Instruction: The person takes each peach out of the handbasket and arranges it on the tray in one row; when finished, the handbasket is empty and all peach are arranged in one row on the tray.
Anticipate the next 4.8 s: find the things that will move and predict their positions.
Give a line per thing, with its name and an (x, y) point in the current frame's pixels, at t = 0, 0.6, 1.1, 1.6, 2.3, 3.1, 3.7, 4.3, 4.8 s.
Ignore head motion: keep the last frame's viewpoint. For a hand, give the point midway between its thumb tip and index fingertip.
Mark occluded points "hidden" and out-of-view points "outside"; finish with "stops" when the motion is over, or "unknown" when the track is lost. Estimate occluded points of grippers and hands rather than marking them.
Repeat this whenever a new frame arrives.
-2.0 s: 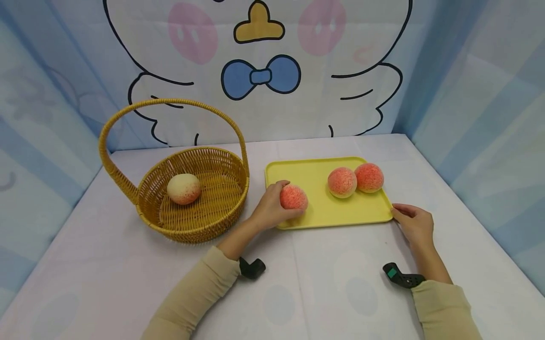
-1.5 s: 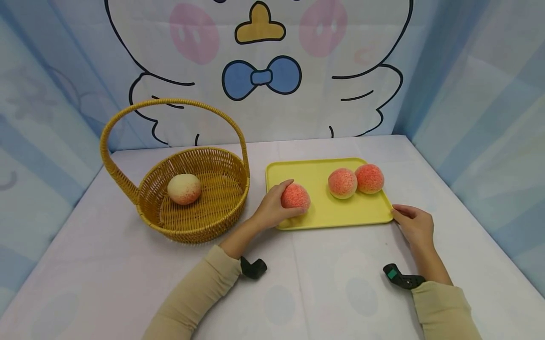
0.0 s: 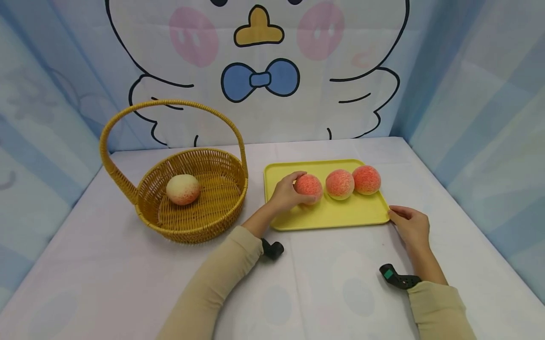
left hand: (312, 185) (316, 180) (312, 178) (298, 173) (254, 158) (208, 162) (194, 172) (193, 182) (195, 184)

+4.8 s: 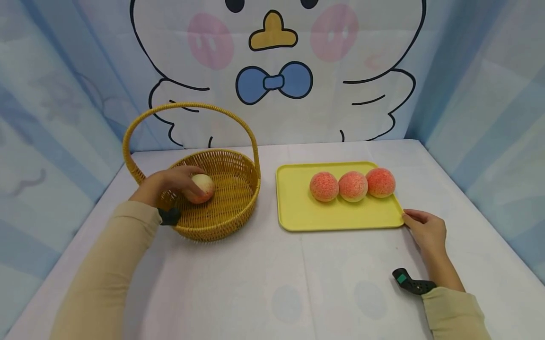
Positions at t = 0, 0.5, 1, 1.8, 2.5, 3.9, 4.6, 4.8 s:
cream and pink peach: (198, 189) (205, 184) (221, 166) (247, 183) (272, 195) (288, 208) stops
left hand: (208, 184) (217, 181) (232, 165) (259, 181) (279, 192) (297, 209) stops

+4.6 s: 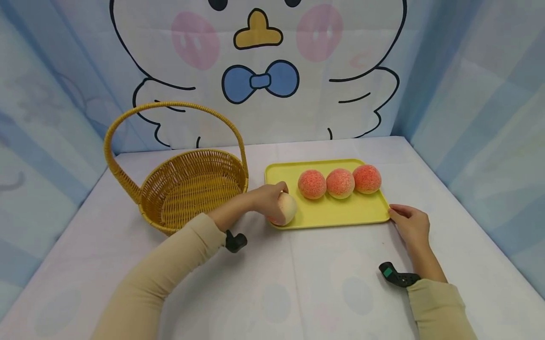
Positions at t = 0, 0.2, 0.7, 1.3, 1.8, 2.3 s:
cream and pink peach: (280, 209) (279, 207) (282, 201) (281, 191) (282, 186) (282, 186)
left hand: (288, 207) (287, 206) (289, 198) (286, 188) (288, 183) (284, 174)

